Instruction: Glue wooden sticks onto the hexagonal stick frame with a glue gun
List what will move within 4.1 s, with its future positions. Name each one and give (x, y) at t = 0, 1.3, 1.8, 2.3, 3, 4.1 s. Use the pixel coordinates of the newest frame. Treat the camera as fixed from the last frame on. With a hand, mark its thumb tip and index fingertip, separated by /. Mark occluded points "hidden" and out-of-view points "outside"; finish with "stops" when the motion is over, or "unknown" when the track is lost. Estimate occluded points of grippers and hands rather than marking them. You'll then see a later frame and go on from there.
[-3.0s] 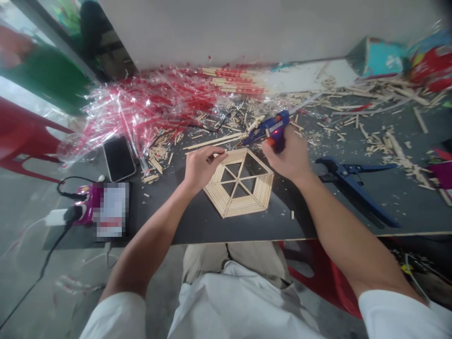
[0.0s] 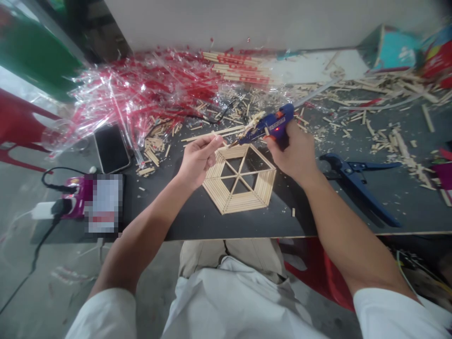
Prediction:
blue hot glue gun: (275, 123) (286, 119) (296, 122) (301, 126) stops
short wooden stick: (221, 146) (222, 140) (228, 145) (237, 153) (234, 154) (230, 157)
left hand: (224, 135)/(221, 146) (228, 140)/(225, 145) (235, 152)/(232, 153) (239, 158)/(242, 158) (220, 148)/(226, 149) (221, 149)/(224, 151)
right hand: (264, 138)/(270, 129) (272, 136)/(280, 128) (290, 130)/(300, 121) (244, 156)/(240, 149) (244, 157)/(245, 150) (236, 155)/(229, 163)

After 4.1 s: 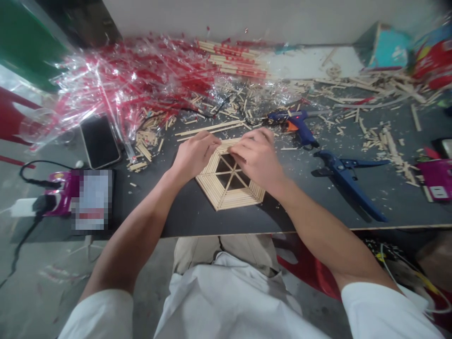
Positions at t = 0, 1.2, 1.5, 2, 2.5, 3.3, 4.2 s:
left hand: (216, 144)/(220, 146) (216, 144)/(221, 146) (217, 144)/(221, 146) (217, 144)/(221, 146) (223, 148)/(224, 146) (233, 154)/(232, 159) (231, 154)/(232, 159)
right hand: (231, 150)/(225, 158) (230, 153)/(225, 161) (229, 154)/(225, 161) (229, 155)/(227, 162) (230, 153)/(229, 156) (244, 142)/(240, 146) (248, 149)/(238, 150)

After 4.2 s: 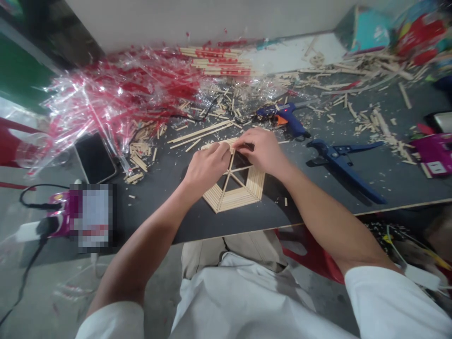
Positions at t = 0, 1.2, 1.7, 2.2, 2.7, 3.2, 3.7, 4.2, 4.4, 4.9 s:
left hand: (223, 156)/(226, 160) (224, 155)/(225, 159) (209, 144)/(212, 144) (213, 154)/(213, 147) (221, 156)/(223, 152) (195, 148)/(208, 147) (200, 140)/(204, 147) (211, 149)/(217, 149) (217, 150)/(221, 150) (227, 155)/(225, 156)
right hand: (240, 148)/(231, 150) (230, 151)/(230, 149) (239, 150)/(234, 149) (239, 151)/(234, 150) (237, 154)/(232, 154) (238, 155)/(233, 155) (237, 158)/(232, 156) (236, 155)/(235, 157) (235, 157)/(237, 156) (233, 154)/(235, 157)

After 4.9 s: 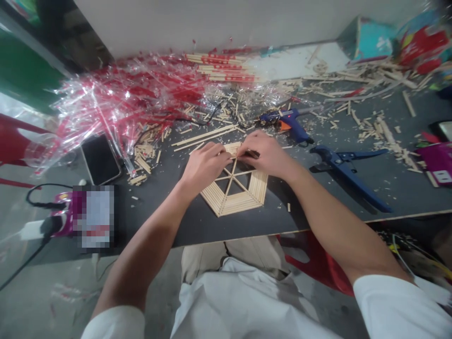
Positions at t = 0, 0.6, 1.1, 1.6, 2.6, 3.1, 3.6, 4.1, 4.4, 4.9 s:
left hand: (230, 159)/(228, 160) (227, 159)/(225, 164) (228, 161)/(224, 165) (229, 160)/(224, 165) (228, 161)/(225, 166) (227, 161)/(226, 164) (226, 161)/(227, 163) (218, 148)/(219, 151) (207, 148)/(200, 146) (204, 150)/(201, 148)
right hand: (237, 158)/(239, 161) (236, 157)/(235, 161) (235, 157)/(236, 162) (236, 155)/(236, 163) (236, 153)/(236, 161) (241, 148)/(251, 157) (235, 145)/(242, 150) (248, 138)/(252, 149) (247, 144)/(244, 146) (246, 151)/(247, 149)

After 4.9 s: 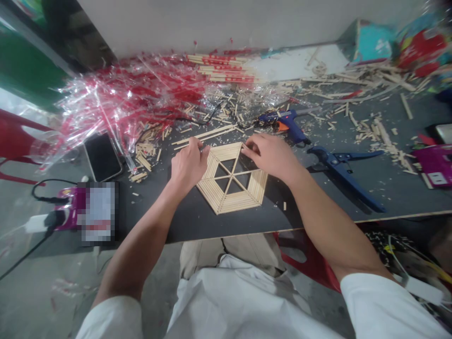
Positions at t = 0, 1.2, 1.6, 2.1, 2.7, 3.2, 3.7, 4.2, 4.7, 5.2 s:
hexagonal wooden stick frame: (232, 175) (245, 151) (249, 138) (248, 144) (248, 145) (248, 146) (248, 146) (250, 146) (248, 140) (236, 135)
left hand: (204, 149)/(201, 147) (230, 154)/(229, 155) (236, 159)/(226, 155) (236, 160)/(229, 163) (233, 157)/(232, 158) (231, 160)/(228, 170) (231, 161)/(227, 172) (231, 161)/(226, 170) (230, 158)/(227, 156) (224, 154)/(212, 147)
right hand: (245, 150)/(246, 149) (249, 143)/(241, 133) (241, 152)/(234, 140) (238, 159)/(234, 158) (237, 157)/(235, 156) (234, 161)/(235, 159) (236, 159)/(235, 160) (236, 159)/(235, 159) (239, 152)/(235, 152) (248, 145)/(245, 145)

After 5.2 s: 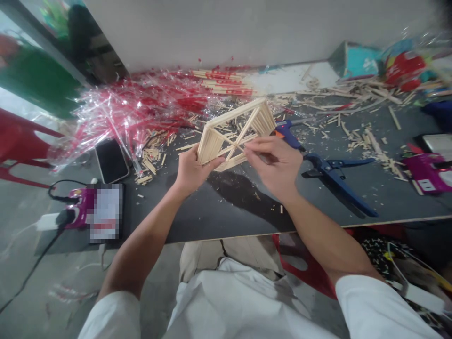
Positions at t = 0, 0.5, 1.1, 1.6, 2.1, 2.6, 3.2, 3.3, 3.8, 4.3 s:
hexagonal wooden stick frame: (235, 142) (242, 152) (250, 152) (244, 150) (245, 149) (232, 171) (236, 182) stops
left hand: (224, 160)/(213, 153) (227, 162)/(224, 157) (226, 177)/(229, 162) (230, 170)/(230, 155) (223, 159)/(222, 151) (214, 153)/(206, 149) (223, 169)/(221, 147) (223, 170)/(220, 147) (224, 173)/(222, 150) (224, 175)/(226, 153)
right hand: (245, 151)/(243, 152) (244, 153)/(238, 143) (251, 149)/(249, 151) (234, 161)/(231, 161) (242, 154)/(237, 157) (280, 124)/(275, 139) (226, 160)/(216, 161) (225, 163)/(217, 164) (225, 160)/(223, 164) (224, 163)/(222, 165)

